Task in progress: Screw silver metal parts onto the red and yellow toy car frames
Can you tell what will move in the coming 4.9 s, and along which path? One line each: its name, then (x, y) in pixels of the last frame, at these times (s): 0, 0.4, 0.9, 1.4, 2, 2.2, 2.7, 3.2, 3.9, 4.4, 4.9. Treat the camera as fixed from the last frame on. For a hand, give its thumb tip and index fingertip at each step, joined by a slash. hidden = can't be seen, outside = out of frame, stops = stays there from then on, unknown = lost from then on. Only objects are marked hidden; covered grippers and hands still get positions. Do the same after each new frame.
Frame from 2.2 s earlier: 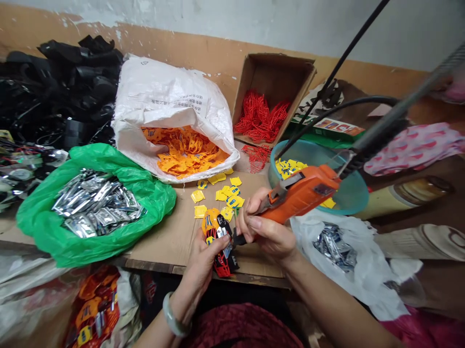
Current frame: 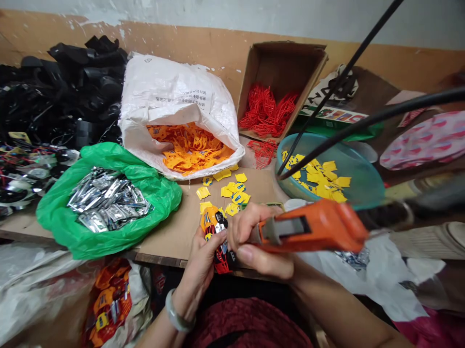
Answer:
red and yellow toy car: (218, 239) (217, 240) (214, 237) (211, 236) (208, 231) (210, 229) (216, 220) (219, 221) (216, 224) stops
orange electric screwdriver: (302, 229) (298, 186) (279, 145) stops
left hand: (228, 228)/(221, 221) (225, 229)/(222, 223) (220, 228)/(214, 220) (223, 233)/(211, 218) (227, 230)/(209, 216) (228, 229)/(211, 215) (228, 221)/(213, 202) (226, 219)/(217, 204) (223, 219)/(215, 207) stops
right hand: (234, 252)/(243, 240) (254, 209)/(252, 200) (234, 237)/(240, 220) (221, 244)/(212, 237) (227, 237)/(215, 228) (229, 235)/(219, 223) (236, 221)/(226, 210) (237, 220)/(228, 211) (235, 225)/(227, 217) stops

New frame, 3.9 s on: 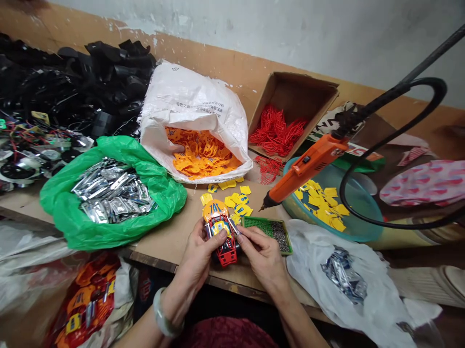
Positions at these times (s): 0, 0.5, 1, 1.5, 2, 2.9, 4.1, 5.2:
red and yellow toy car: (220, 232) (220, 233) (220, 234) (221, 233) (223, 234) (223, 235) (217, 236) (219, 263)
left hand: (230, 229)/(221, 215) (229, 228)/(220, 216) (230, 229)/(221, 217) (233, 229)/(224, 218) (235, 231)/(226, 220) (234, 232)/(227, 221) (234, 231)/(222, 228) (234, 260)/(229, 252)
right hand: (239, 236)/(232, 227) (239, 234)/(233, 226) (240, 234)/(234, 226) (239, 232)/(233, 225) (239, 234)/(234, 227) (237, 238)/(234, 229) (230, 247)/(221, 241) (236, 237)/(218, 241)

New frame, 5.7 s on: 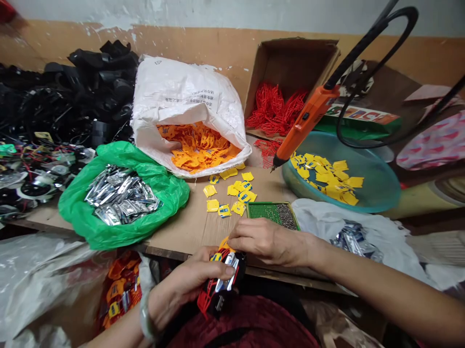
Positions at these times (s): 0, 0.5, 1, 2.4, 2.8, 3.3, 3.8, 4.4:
red and yellow toy car: (222, 276) (219, 285) (213, 283) (213, 292) (212, 291) (211, 288) (210, 295) (210, 294)
left hand: (236, 274)/(233, 272) (236, 293)/(235, 277) (229, 298)/(229, 277) (218, 290)/(226, 288) (218, 290)/(222, 289) (227, 295)/(228, 282) (227, 317)/(225, 295) (229, 310)/(229, 284)
right hand: (237, 252)/(229, 252) (238, 268)/(236, 270) (236, 272)/(239, 276) (242, 268)/(226, 264) (241, 264)/(226, 260) (235, 272)/(224, 267) (235, 280)/(219, 276) (230, 281)/(223, 281)

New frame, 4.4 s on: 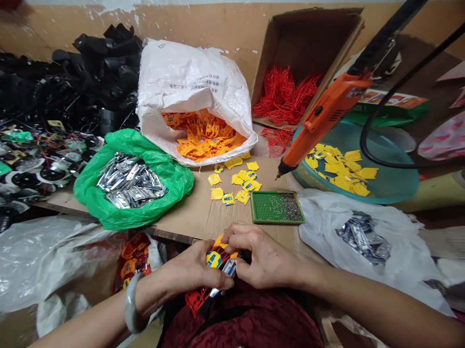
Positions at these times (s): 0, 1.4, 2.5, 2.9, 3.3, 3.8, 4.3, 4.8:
red and yellow toy car: (213, 273) (207, 268) (206, 265) (212, 263) (215, 228) (212, 215) (210, 212) (217, 209)
left hand: (231, 287)/(231, 265) (223, 280)/(222, 259) (226, 268)/(222, 255) (232, 259)/(226, 253) (224, 224)/(223, 209) (226, 214)/(212, 202) (225, 211)/(210, 200) (230, 208)/(217, 197)
right hand: (232, 262)/(226, 262) (226, 256)/(215, 249) (231, 249)/(212, 239) (234, 245)/(217, 235) (225, 235)/(230, 220) (225, 229)/(221, 213) (230, 224)/(218, 207) (235, 213)/(223, 205)

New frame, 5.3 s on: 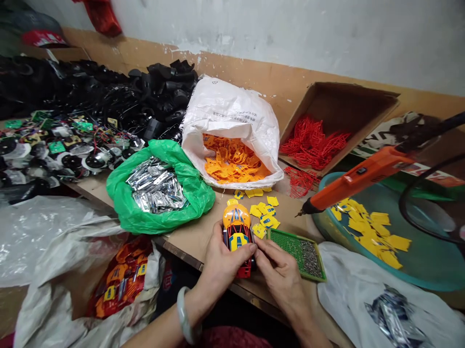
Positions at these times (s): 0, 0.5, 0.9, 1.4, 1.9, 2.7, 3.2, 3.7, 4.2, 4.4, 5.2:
red and yellow toy car: (239, 239) (238, 238) (237, 242) (237, 245) (233, 241) (233, 247) (232, 247) (230, 244) (236, 247) (241, 249) (247, 249)
left hand: (258, 243)/(238, 224) (258, 244)/(238, 226) (256, 244)/(237, 229) (254, 247)/(238, 234) (248, 239)/(236, 227) (247, 238)/(236, 226) (246, 241)/(234, 230) (245, 242)/(233, 231) (247, 242)/(240, 236) (250, 244)/(244, 235) (260, 254)/(250, 234)
right hand: (254, 247)/(248, 235) (253, 249)/(246, 235) (252, 249)/(243, 237) (251, 253)/(241, 244) (246, 248)/(238, 235) (237, 267)/(235, 237) (241, 263)/(237, 237) (239, 255)/(234, 235) (247, 251)/(240, 237) (250, 249)/(248, 240) (257, 240)/(257, 254)

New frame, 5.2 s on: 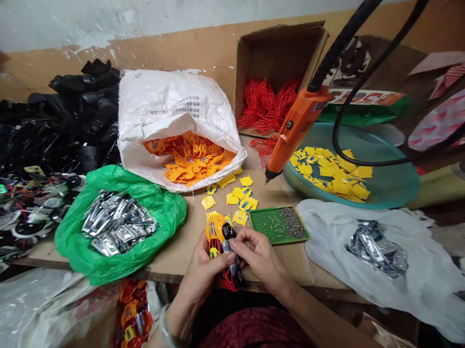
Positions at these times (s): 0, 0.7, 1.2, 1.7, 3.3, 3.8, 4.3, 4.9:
red and yellow toy car: (224, 250) (226, 252) (227, 254) (235, 247) (239, 255) (235, 254) (222, 238) (224, 232)
orange electric screwdriver: (298, 130) (298, 130) (307, 138) (321, 163) (296, 193) (313, 183) (293, 127) (293, 127)
left hand: (235, 251)/(226, 231) (237, 249)/(228, 234) (225, 245)/(230, 237) (238, 241)/(236, 230) (249, 250)/(245, 236) (240, 247)/(238, 237) (236, 230)/(224, 221) (240, 232)/(224, 211)
right hand: (229, 239)/(238, 248) (230, 242)/(240, 250) (283, 163)/(307, 137) (268, 179)/(274, 166) (245, 216)/(251, 212) (259, 199)/(264, 185) (234, 248)/(228, 237) (243, 230)/(232, 224)

